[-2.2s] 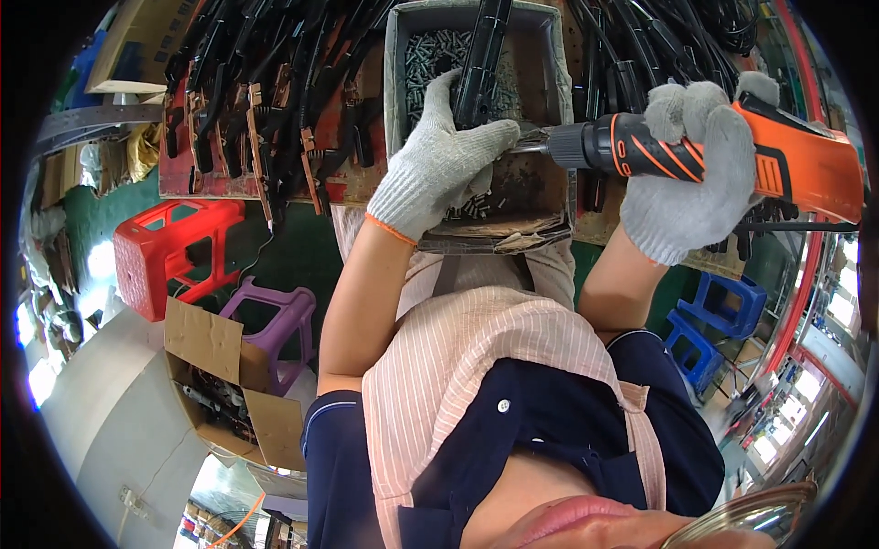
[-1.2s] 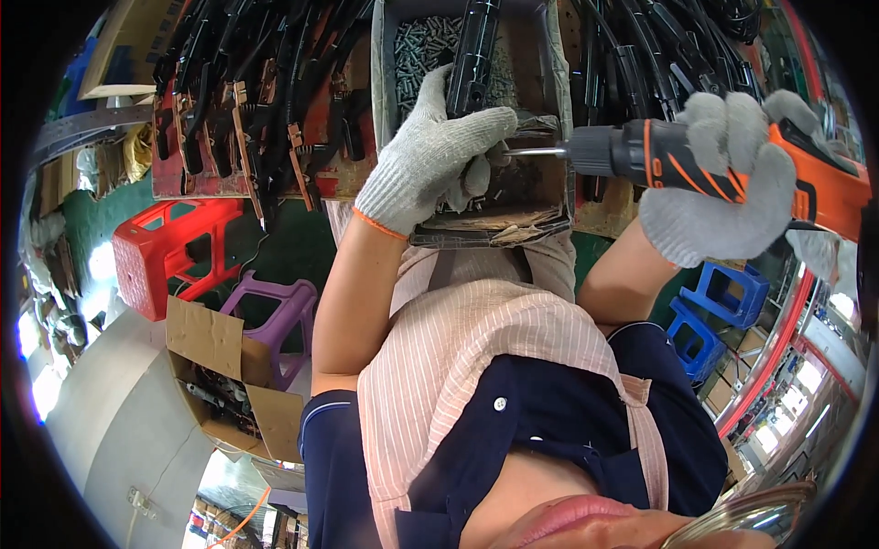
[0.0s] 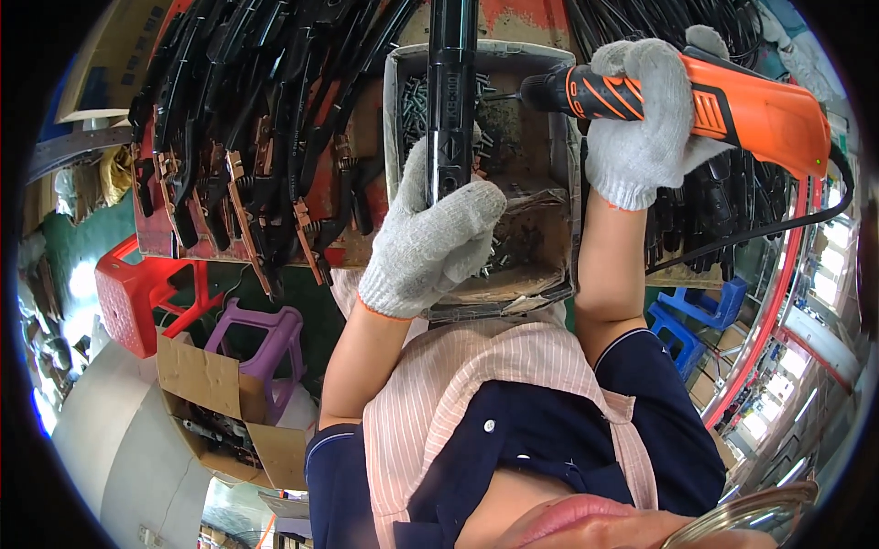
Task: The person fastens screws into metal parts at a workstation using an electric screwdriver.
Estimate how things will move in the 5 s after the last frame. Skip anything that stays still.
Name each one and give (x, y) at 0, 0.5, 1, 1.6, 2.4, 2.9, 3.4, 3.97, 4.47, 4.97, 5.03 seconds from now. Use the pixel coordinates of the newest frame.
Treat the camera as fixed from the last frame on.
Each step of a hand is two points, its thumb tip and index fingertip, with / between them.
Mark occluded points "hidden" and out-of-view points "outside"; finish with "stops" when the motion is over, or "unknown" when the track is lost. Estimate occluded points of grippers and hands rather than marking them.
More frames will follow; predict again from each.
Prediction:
orange and black electric screwdriver: (680, 102) (698, 134) (710, 194) (698, 188) (720, 239) (725, 255) (690, 218) (758, 306) (753, 351) (692, 221) (605, 187)
black welding clamp with cable: (450, 124) (448, 114) (466, 114) (469, 113) (472, 112) (479, 114) (487, 120) (474, 119) (722, 175) hidden hidden
left hand: (489, 201)/(467, 135) (496, 196)/(464, 144) (515, 187)/(458, 135) (520, 188)/(463, 134) (518, 186)/(466, 135) (522, 186)/(465, 135) (516, 194)/(468, 140) (518, 194)/(486, 147) (747, 226)/(695, 169) (435, 178)/(411, 146) (379, 188)/(362, 165)
right hand: (694, 79)/(698, 39) (742, 125)/(738, 88) (781, 185)/(784, 161) (751, 171)/(756, 138) (776, 226)/(800, 189) (767, 229)/(803, 183) (764, 230)/(792, 116) (766, 285)/(791, 251) (775, 357)/(781, 347) (688, 215)/(702, 126) (610, 176)/(630, 79)

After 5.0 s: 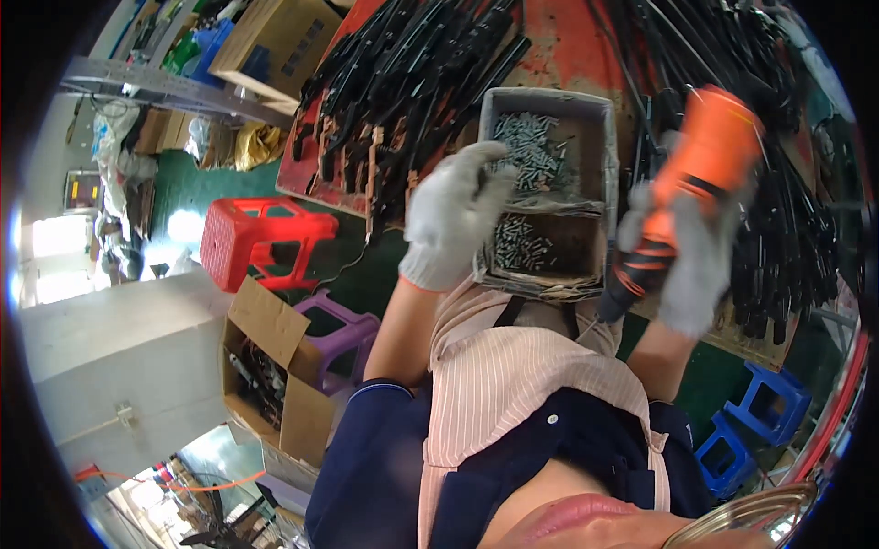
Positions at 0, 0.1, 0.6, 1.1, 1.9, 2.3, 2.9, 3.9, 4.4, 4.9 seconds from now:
orange and black electric screwdriver: (683, 199) (618, 182) (575, 164) (575, 164) (575, 164) (575, 164) (575, 164) (698, 231) (678, 227) (710, 230)
black welding clamp with cable: hidden hidden (477, 88) (522, 55) (511, 84) (517, 96) (505, 146) (526, 149) (527, 153) (549, 138)
left hand: (509, 176)/(497, 153) (472, 179)/(464, 162) (481, 168)/(478, 148) (495, 100)/(466, 91) (468, 60)/(449, 28) (477, 67)/(454, 33) (536, 188)/(533, 158) (537, 166)/(542, 157) (551, 171)/(546, 177) (528, 149)/(546, 170)
right hand: (678, 194)/(706, 142) (619, 171)/(653, 116) (604, 138)/(647, 89) outside outside/(501, 10) outside/(505, 15) (526, 121)/(564, 58) (739, 222)/(788, 174) (692, 211)/(741, 167) (772, 201)/(778, 173)

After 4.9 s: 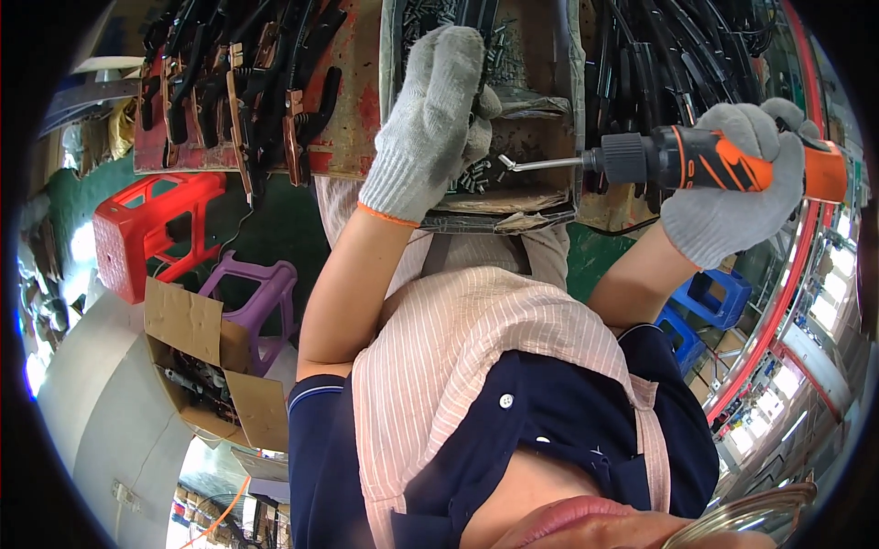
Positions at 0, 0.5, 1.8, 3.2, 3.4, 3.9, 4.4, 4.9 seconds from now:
orange and black electric screwdriver: (714, 159) (713, 100) (720, 160) (746, 117) (699, 78) (741, 114) (702, 65) (721, 82)
black welding clamp with cable: (475, 27) (487, 39) (487, 29) (471, 14) (455, 23) (463, 30) (476, 40) (478, 39)
left hand: (462, 39)/(480, 66) (451, 40)/(471, 53) (448, 41)/(490, 79) (464, 51)/(480, 80) (490, 83)/(472, 66) (504, 99)/(472, 67) (519, 110)/(464, 60) (525, 105)/(464, 64)
right hand: (789, 151)/(795, 123) (777, 76)/(770, 47) (773, 220)/(815, 116) (765, 94)/(770, 51) (716, 66)/(713, 26) (795, 125)/(797, 89) (734, 32)/(736, 24) (775, 71)/(781, 51)

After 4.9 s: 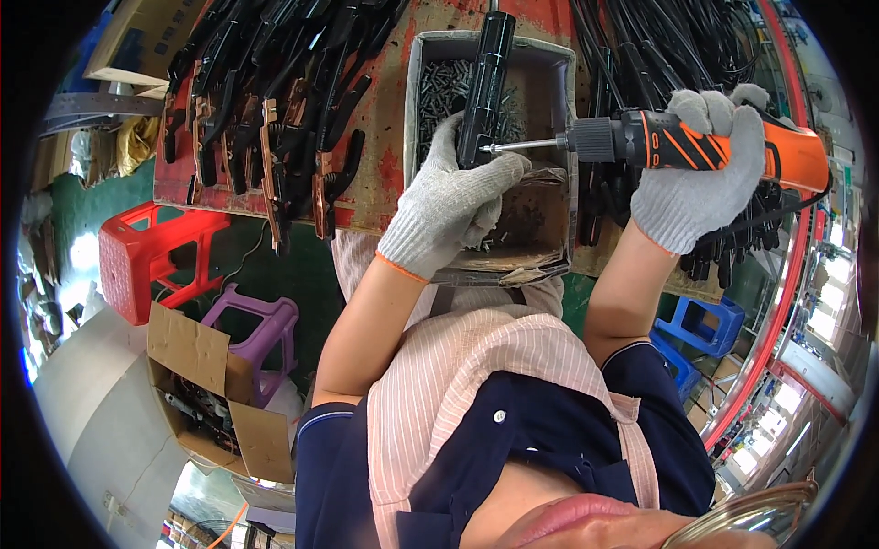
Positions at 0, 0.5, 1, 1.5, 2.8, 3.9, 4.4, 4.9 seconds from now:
orange and black electric screwdriver: (696, 145) (714, 197) (710, 183) (719, 172) (550, 104) (553, 153) stops
black welding clamp with cable: hidden hidden hidden hidden hidden outside (448, 84) (477, 106)
left hand: (526, 171)/(470, 125) (526, 167)/(472, 124) (528, 175)/(481, 133) (520, 171)/(473, 125) (420, 140)/(397, 111) (366, 107)/(319, 70) (429, 84)/(376, 31) (437, 34)/outside
right hand: (748, 125)/(756, 102) (764, 218)/(777, 138) (736, 158)/(763, 108) (707, 115)/(758, 89) (529, 110)/(594, 32) outside outside outside

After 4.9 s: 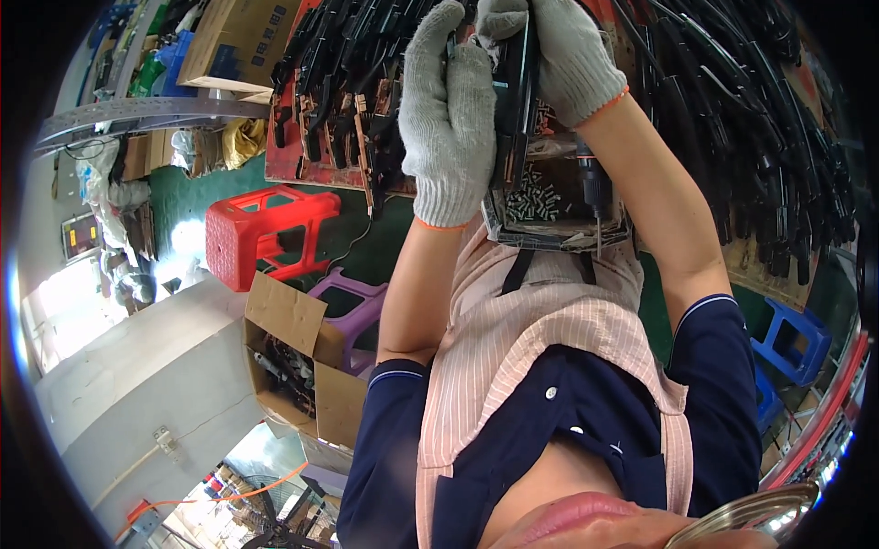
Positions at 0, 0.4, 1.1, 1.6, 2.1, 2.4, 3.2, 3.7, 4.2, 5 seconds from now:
orange and black electric screwdriver: (588, 154) (588, 154) (590, 111) (717, 187) (693, 171) (685, 167) (733, 173) (713, 165) (693, 123) (717, 156)
black welding clamp with cable: (514, 89) (520, 100) (507, 94) (517, 97) (521, 100) (524, 100) (524, 109) (526, 106) (536, 106) (524, 101)
left hand: (467, 38)/(447, 12) (481, 67)/(465, 29) (541, 120)/(538, 116) (544, 100)/(536, 99) (555, 109)/(541, 101) (551, 105)/(525, 95) (466, 92)/(523, 91) (455, 94)/(526, 87) (511, 99)/(540, 98) (467, 88)/(542, 103)
right hand: outside outside (581, 91)/(602, 71) (751, 199)/(786, 135) (715, 147)/(732, 106) (695, 146)/(723, 102) (799, 191)/(822, 144) (770, 159)/(790, 114) (745, 91)/(752, 68) (785, 152)/(787, 97)

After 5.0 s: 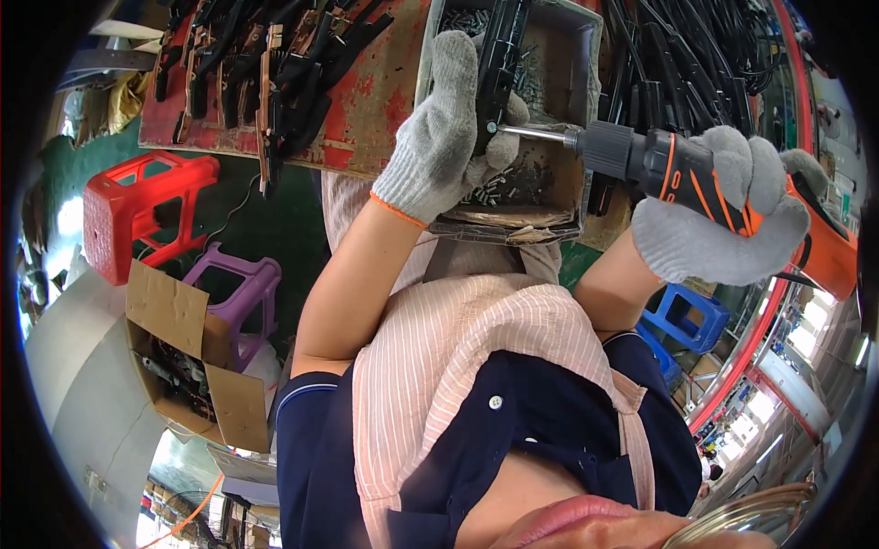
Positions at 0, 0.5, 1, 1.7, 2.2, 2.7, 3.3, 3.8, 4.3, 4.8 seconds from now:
orange and black electric screwdriver: (721, 192) (720, 208) (707, 207) (716, 180) (710, 111) (689, 93) (716, 128) (701, 127) (724, 157) (731, 149)
black welding clamp with cable: (500, 66) (507, 58) (504, 57) (482, 53) (481, 51) (486, 49) (490, 42) (496, 38) (501, 47) (503, 53)
left hand: (440, 34)/(510, 73) (463, 44)/(498, 57) (455, 48)/(483, 53) (434, 49)/(486, 73) (522, 115)/(471, 69) (527, 115)/(475, 64) (529, 115)/(486, 67) (532, 111)/(505, 77) (539, 118)/(477, 71) (541, 124)/(480, 80)
right hand: (786, 215)/(803, 176) (772, 227)/(803, 190) (761, 291)/(799, 239) (745, 160)/(768, 122) (758, 172)/(745, 76) (721, 100)/(710, 52) (764, 119)/(772, 115) (750, 115)/(758, 105) (785, 177)/(798, 117) (765, 131)/(789, 91)

